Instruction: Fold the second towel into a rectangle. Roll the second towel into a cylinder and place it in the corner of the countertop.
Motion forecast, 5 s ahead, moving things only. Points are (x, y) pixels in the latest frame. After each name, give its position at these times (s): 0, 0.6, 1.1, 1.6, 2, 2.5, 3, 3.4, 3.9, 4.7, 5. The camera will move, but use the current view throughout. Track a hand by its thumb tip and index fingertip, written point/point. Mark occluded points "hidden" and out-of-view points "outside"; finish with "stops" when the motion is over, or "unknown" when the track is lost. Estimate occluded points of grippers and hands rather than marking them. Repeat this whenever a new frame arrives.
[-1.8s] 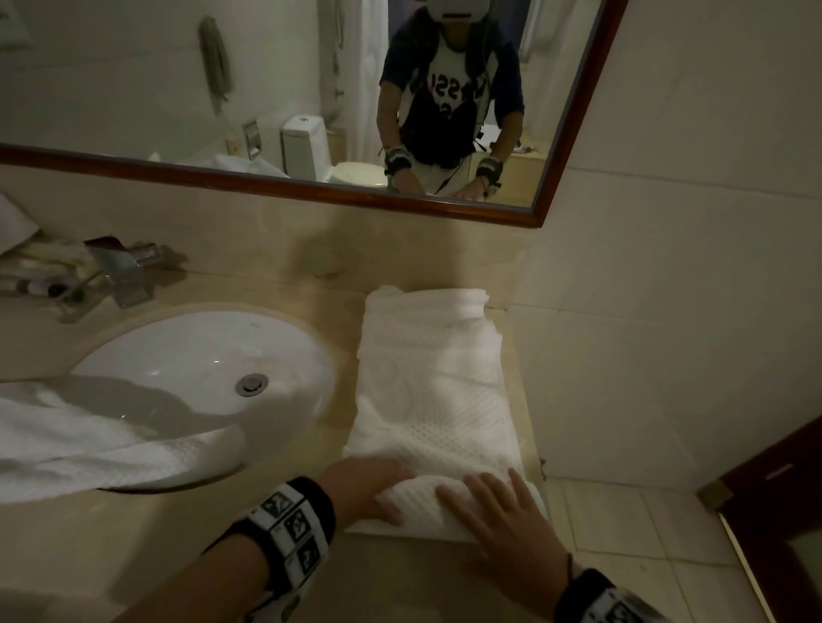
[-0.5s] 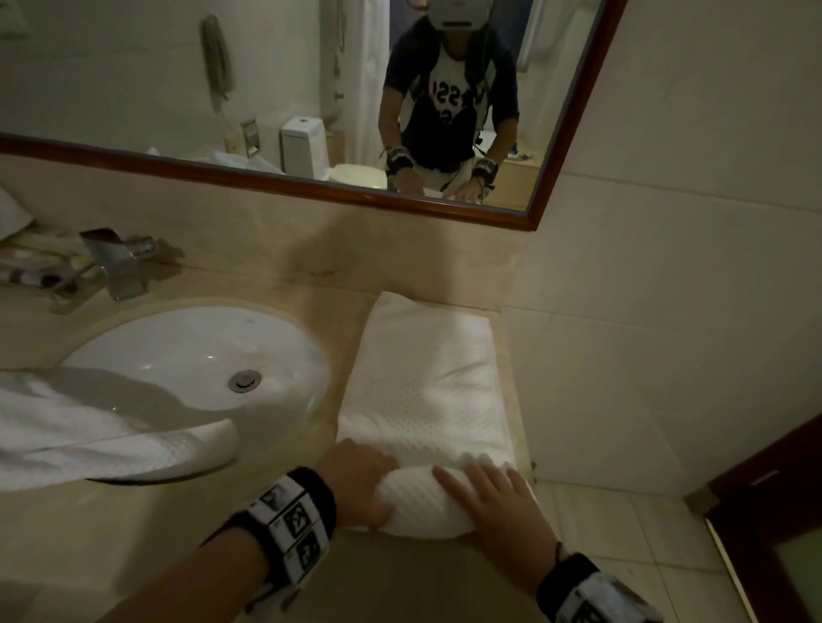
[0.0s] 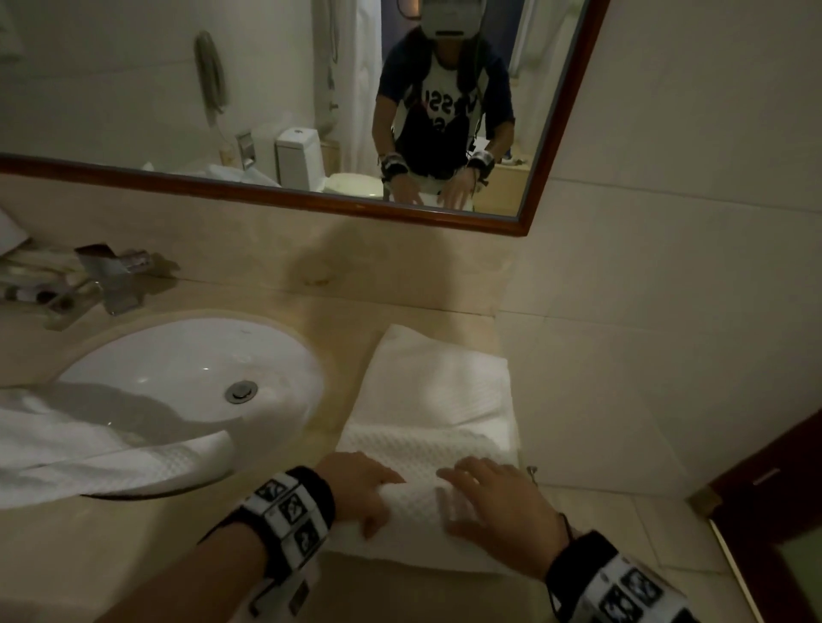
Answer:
white textured towel: (426, 456) (434, 445) (445, 409) (448, 382) (442, 380) (448, 364) (443, 347) (452, 339) (450, 344) (401, 334) (282, 290)
left hand: (382, 531)/(414, 489) (396, 512)/(421, 454) (409, 462)/(425, 391) (421, 402)/(443, 355) (413, 427)/(416, 357) (408, 407)/(437, 320) (417, 367)/(441, 296) (408, 381)/(428, 303) (420, 359)/(431, 323) (409, 383)/(389, 314) (282, 353)/(262, 265)
right hand: (439, 528)/(441, 488) (447, 497)/(444, 448) (462, 466)/(447, 427) (466, 428)/(452, 391) (473, 417)/(461, 359) (471, 395)/(456, 341) (459, 393)/(447, 312) (463, 385)/(463, 312) (479, 363)/(456, 310) (379, 327)/(435, 308) (245, 290)/(326, 253)

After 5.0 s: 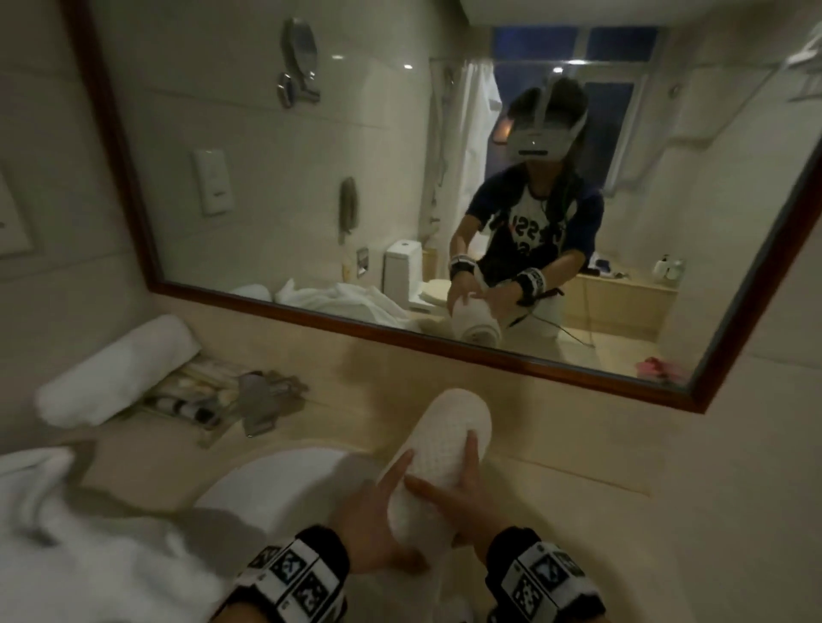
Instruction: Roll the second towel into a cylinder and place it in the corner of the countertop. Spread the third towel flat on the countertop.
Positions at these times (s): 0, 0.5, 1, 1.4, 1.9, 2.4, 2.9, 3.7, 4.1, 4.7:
white textured towel: (437, 473) (170, 429) (184, 373) (190, 384) (176, 388) (189, 366) stops
white textured towel: (84, 552) (84, 552) (84, 552) (84, 552) (84, 552) (84, 552) outside outside (548, 616) outside
left hand: (441, 567)/(418, 441) outside/(73, 399) (116, 350)/(133, 337) (141, 396)/(153, 348) (83, 420)/(104, 365) outside/(17, 492) outside/(25, 549) outside/(682, 592) (523, 543)/(551, 517) outside/(594, 612)
right hand: (402, 472)/(478, 425) (37, 441)/(176, 372) (121, 361)/(199, 338) (133, 363)/(199, 335) (121, 366)/(182, 332) outside/(50, 458) outside/(29, 545) outside outside outside/(693, 602)

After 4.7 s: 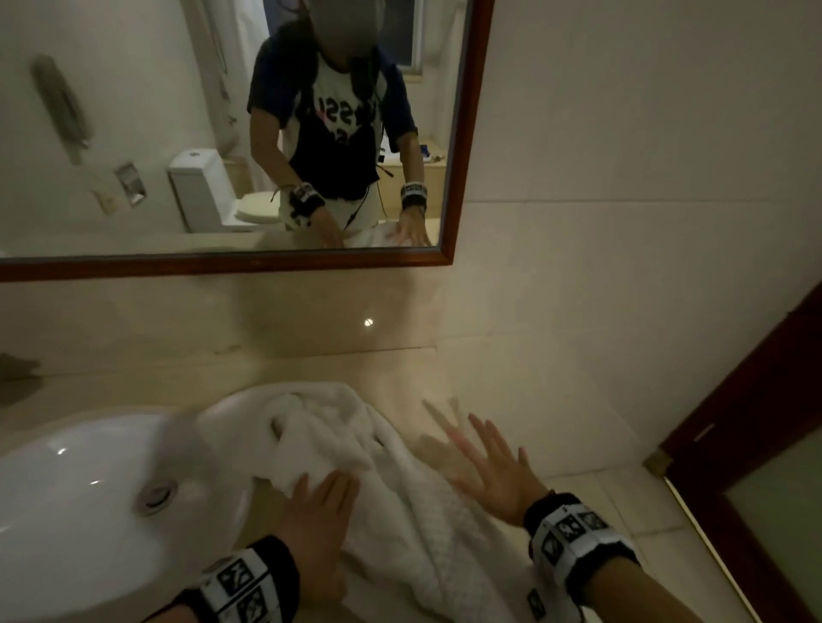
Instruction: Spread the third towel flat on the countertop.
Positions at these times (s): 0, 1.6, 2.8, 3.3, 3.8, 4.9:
white textured towel: (385, 495) (336, 457) (336, 542) (368, 580) (377, 551) (341, 523)
left hand: (357, 558)/(366, 463) (319, 518)/(283, 465) outside outside/(202, 606) outside (297, 532)/(290, 478)
right hand: (449, 474)/(444, 419) (407, 559)/(389, 502) (413, 619)/(390, 595) (377, 559)/(355, 534) (366, 535)/(345, 500) (354, 543)/(359, 461)

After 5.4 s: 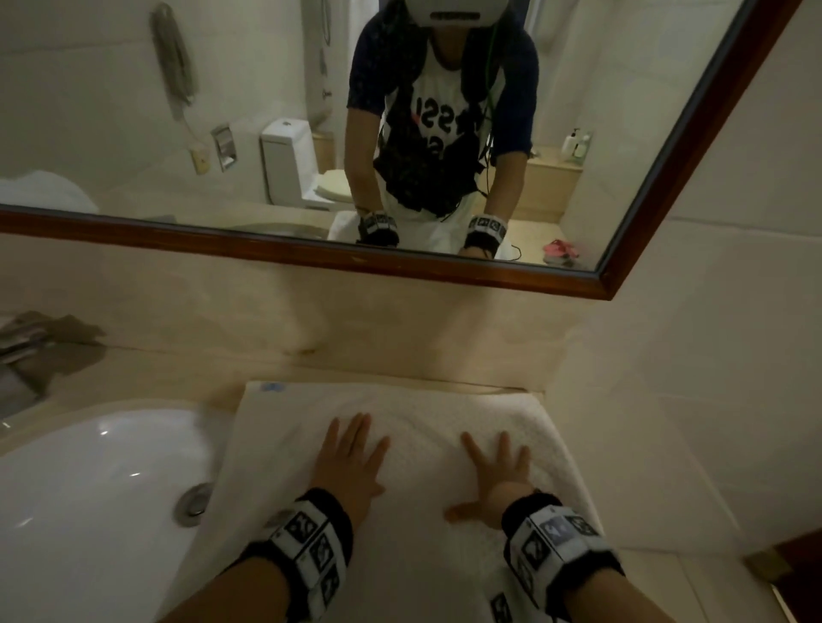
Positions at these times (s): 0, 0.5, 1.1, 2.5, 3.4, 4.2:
white textured towel: (411, 501) (404, 519) (403, 474) (398, 618) outside outside
left hand: (392, 481)/(388, 422) outside/(358, 495) (370, 572)/(341, 439) outside outside outside
right hand: (442, 521)/(463, 435) (427, 619)/(461, 506) (533, 452)/(521, 412) outside outside outside

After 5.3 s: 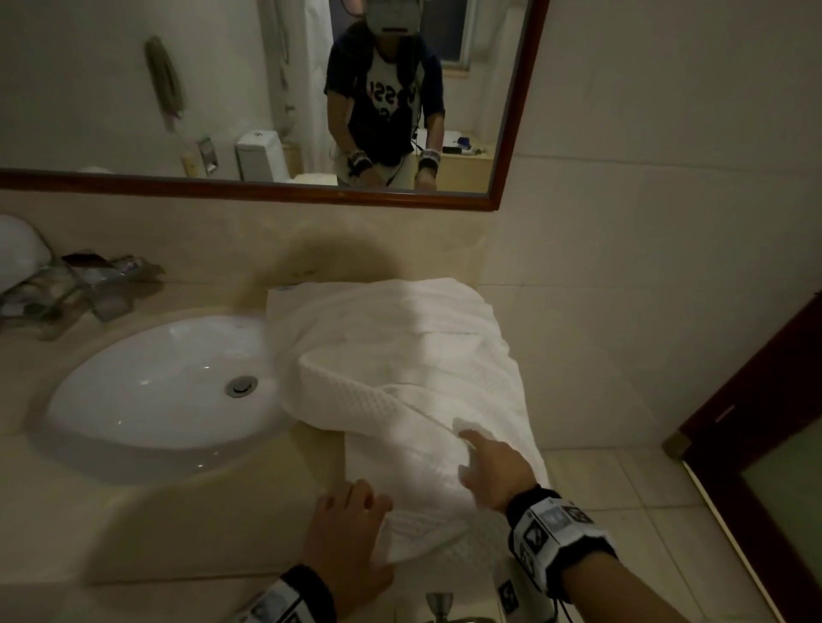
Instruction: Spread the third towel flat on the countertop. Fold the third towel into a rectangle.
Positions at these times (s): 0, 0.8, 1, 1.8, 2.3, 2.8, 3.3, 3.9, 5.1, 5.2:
white textured towel: (411, 405) (423, 433) (423, 434) (400, 376) (384, 351) (378, 303) (369, 331) (378, 317) (392, 350) (394, 356)
left hand: (399, 610)/(392, 534) outside/(404, 496) outside/(403, 497) (357, 356)/(347, 332) (301, 347)/(288, 323) (384, 278)/(371, 235) (311, 304)/(306, 297) (334, 296)/(331, 291) (335, 349)/(325, 339) (330, 342)/(317, 328)
right hand: (456, 464)/(456, 424) (506, 517)/(501, 493) (461, 497)/(472, 445) (415, 397)/(415, 348) (395, 373)/(395, 342) (398, 297)/(412, 310) (392, 322)/(399, 288) (414, 323)/(398, 299) (449, 317)/(449, 292) (447, 323)/(457, 310)

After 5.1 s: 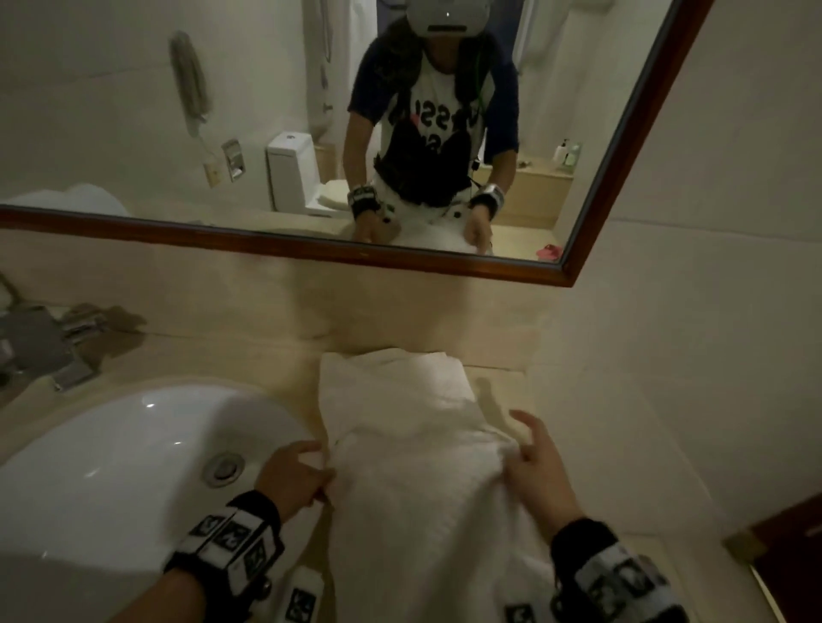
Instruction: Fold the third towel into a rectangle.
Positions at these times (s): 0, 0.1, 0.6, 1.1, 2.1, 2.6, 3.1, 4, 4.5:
white textured towel: (414, 488) (415, 496) (425, 545) (438, 612) outside outside (398, 479) (387, 419) (385, 424)
left hand: (335, 474)/(326, 448) (330, 465)/(315, 436) (368, 539)/(310, 493) outside outside outside (297, 446)/(308, 425) (323, 371)/(316, 372) (332, 371)/(323, 355)
right hand: (498, 453)/(500, 411) (493, 457)/(507, 429) (511, 526)/(530, 477) (511, 615)/(525, 530) outside outside (458, 420)/(460, 413) (446, 377)/(458, 379) (437, 386)/(452, 382)

